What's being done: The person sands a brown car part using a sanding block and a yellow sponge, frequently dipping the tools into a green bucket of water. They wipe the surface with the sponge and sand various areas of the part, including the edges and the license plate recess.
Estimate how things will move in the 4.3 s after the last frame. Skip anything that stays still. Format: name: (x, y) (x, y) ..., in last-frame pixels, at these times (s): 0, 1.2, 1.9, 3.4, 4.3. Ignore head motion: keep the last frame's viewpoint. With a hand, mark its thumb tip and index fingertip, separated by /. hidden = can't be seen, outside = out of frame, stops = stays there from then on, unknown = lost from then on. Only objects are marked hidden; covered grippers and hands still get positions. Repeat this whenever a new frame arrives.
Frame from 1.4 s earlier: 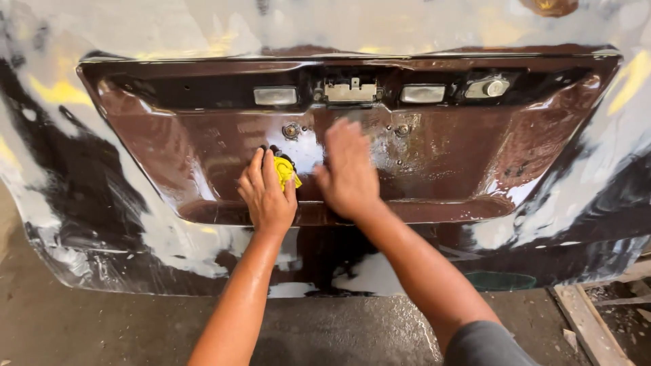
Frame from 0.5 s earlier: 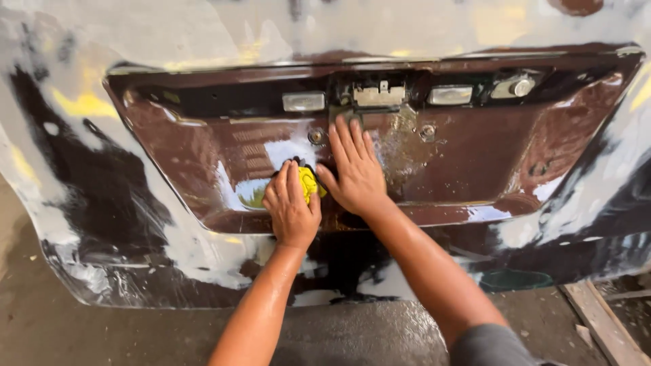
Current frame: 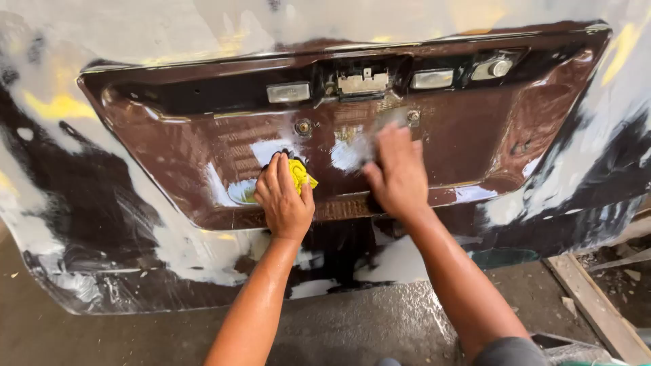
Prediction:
yellow and dark grey sponge rag: (296, 172) (300, 176) (309, 175) (355, 182) (380, 202)
grey sandpaper with yellow backing: (391, 121) (330, 202) (428, 148) (405, 154) (377, 138)
left hand: (308, 179)/(283, 151) (313, 182)/(287, 152) (324, 181)/(295, 154) (361, 191)/(344, 165) (399, 187)/(376, 138)
right hand: (349, 179)/(357, 143) (327, 248)/(334, 212) (405, 197)/(413, 162) (388, 193)/(391, 163) (365, 207)/(365, 167)

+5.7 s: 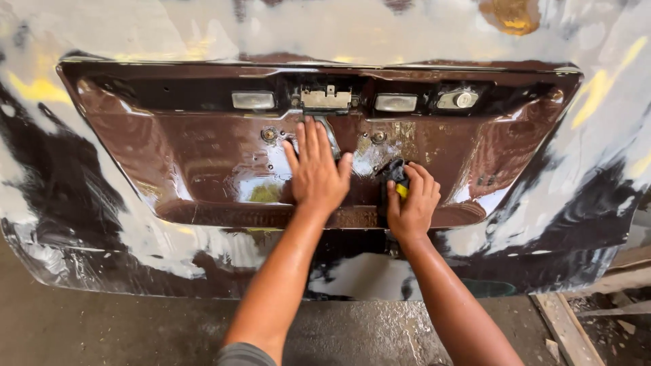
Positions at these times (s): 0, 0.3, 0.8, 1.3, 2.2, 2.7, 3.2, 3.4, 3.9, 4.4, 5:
yellow and dark grey sponge rag: (396, 181) (401, 184) (397, 181) (368, 181) (279, 182) stops
grey sandpaper with yellow backing: (323, 134) (307, 151) (290, 193) (211, 177) (240, 123) (181, 111) (188, 130) (253, 153) (234, 119) (241, 123) (210, 130)
left hand: (355, 160)/(326, 126) (343, 171)/(306, 140) (344, 221)/(306, 195) (277, 194)/(230, 175) (260, 161)/(235, 123) (224, 151)/(199, 116) (237, 174)/(211, 139) (267, 193)/(244, 150) (259, 159)/(241, 122) (252, 167)/(247, 125) (243, 170)/(228, 132)
right hand: (393, 185)/(408, 168) (395, 184)/(410, 169) (392, 183)/(407, 167) (366, 182)/(380, 165) (276, 191)/(283, 167) (274, 190)/(283, 166) (276, 189)/(285, 166) stops

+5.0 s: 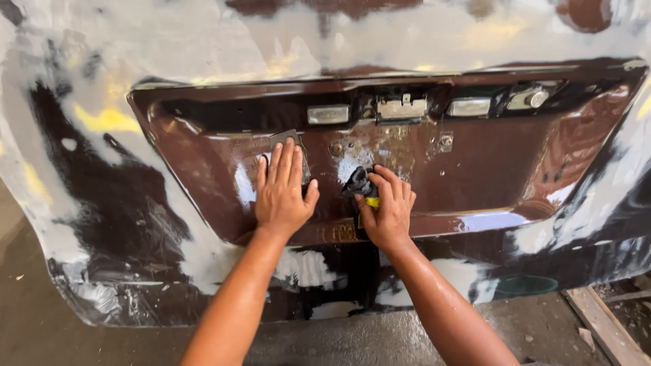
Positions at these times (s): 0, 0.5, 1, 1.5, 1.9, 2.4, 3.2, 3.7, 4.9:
yellow and dark grey sponge rag: (362, 189) (419, 188) (494, 185) (509, 189) (507, 188) (505, 188) (508, 188) (463, 187) (368, 200)
grey sandpaper with yellow backing: (288, 145) (284, 171) (387, 169) (471, 177) (468, 154) (424, 207) (391, 212) (308, 194) (251, 137)
left hand: (322, 184)/(306, 147) (347, 204)/(311, 170) (434, 216)/(394, 177) (491, 217)/(463, 174) (491, 200)/(467, 154) (462, 247)/(430, 212) (445, 236)/(404, 216) (356, 217)/(314, 196) (312, 185)/(277, 148)
right hand: (361, 197)/(373, 176) (412, 194)/(425, 174) (492, 188)/(509, 171) (510, 192)/(527, 174) (504, 193)/(519, 176) (505, 191)/(520, 174) (506, 191)/(521, 173) (459, 188)/(476, 173) (377, 210)/(375, 190)

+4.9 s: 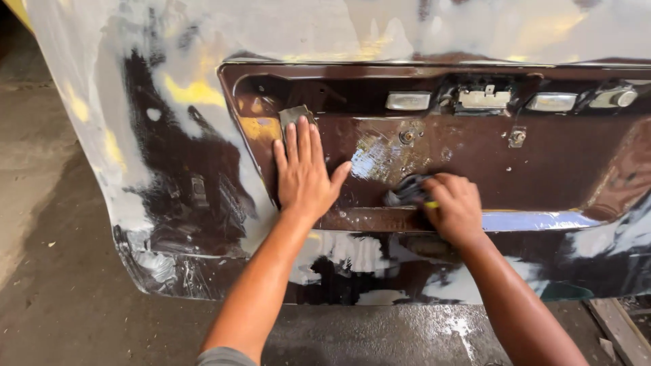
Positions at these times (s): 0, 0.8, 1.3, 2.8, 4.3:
yellow and dark grey sponge rag: (413, 192) (460, 178) (430, 180) (368, 178) (365, 179)
grey sandpaper with yellow backing: (295, 119) (294, 128) (367, 129) (267, 131) (277, 135)
left hand: (358, 173)/(320, 132) (374, 161)/(333, 129) (405, 173)/(371, 132) (307, 198)/(283, 148) (314, 206)/(291, 151)
right hand: (422, 203)/(424, 181) (454, 186)/(475, 162) (422, 193)/(441, 165) (363, 189)/(371, 164) (361, 187)/(370, 164)

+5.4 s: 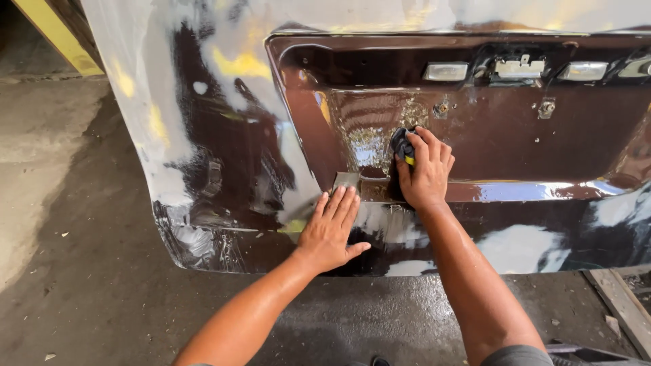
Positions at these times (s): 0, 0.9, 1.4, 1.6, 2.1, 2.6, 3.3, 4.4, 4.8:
yellow and dark grey sponge rag: (403, 148) (403, 150) (399, 157) (404, 169) (482, 169) (546, 239) outside outside outside
grey sandpaper with yellow backing: (347, 183) (315, 203) (353, 156) (327, 93) (407, 177) (511, 207) outside outside outside
left hand: (369, 241)/(356, 193) (339, 237)/(324, 201) (376, 206)/(358, 159) (379, 156)/(348, 111) (415, 214)/(416, 190) (501, 216)/(505, 206) outside outside outside
right hand: (399, 159)/(411, 134) (399, 160)/(410, 136) (397, 163)/(410, 146) (401, 172)/(417, 160) (479, 166)/(494, 164) (569, 220)/(555, 225) outside outside outside

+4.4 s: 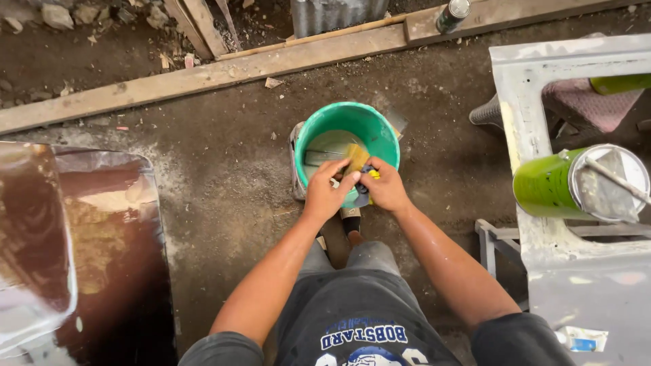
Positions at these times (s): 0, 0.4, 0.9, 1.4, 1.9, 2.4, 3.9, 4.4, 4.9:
yellow and dark grey sponge rag: (369, 180) (364, 190) (371, 163) (355, 160) (355, 158) (335, 164) (308, 152) (308, 152) hidden
grey sandpaper with yellow backing: (355, 158) (352, 172) (340, 159) (329, 149) (323, 148) (310, 147) (330, 146) (339, 153) (350, 156)
left hand: (353, 176)/(344, 159) (350, 175)/(350, 175) (337, 161)/(340, 165) (310, 147)/(313, 151) (304, 146)/(306, 152) (285, 137)/(286, 142) (336, 169)/(336, 158) (324, 162)/(330, 162) (315, 143)/(307, 134)
right hand: (360, 177)/(359, 170) (351, 185)/(358, 175) (359, 164)/(367, 145) (350, 151)/(346, 152) (357, 146)/(353, 151) (335, 156)/(342, 154) (341, 153)/(333, 160) (341, 156)/(336, 158) (350, 164)/(350, 140)

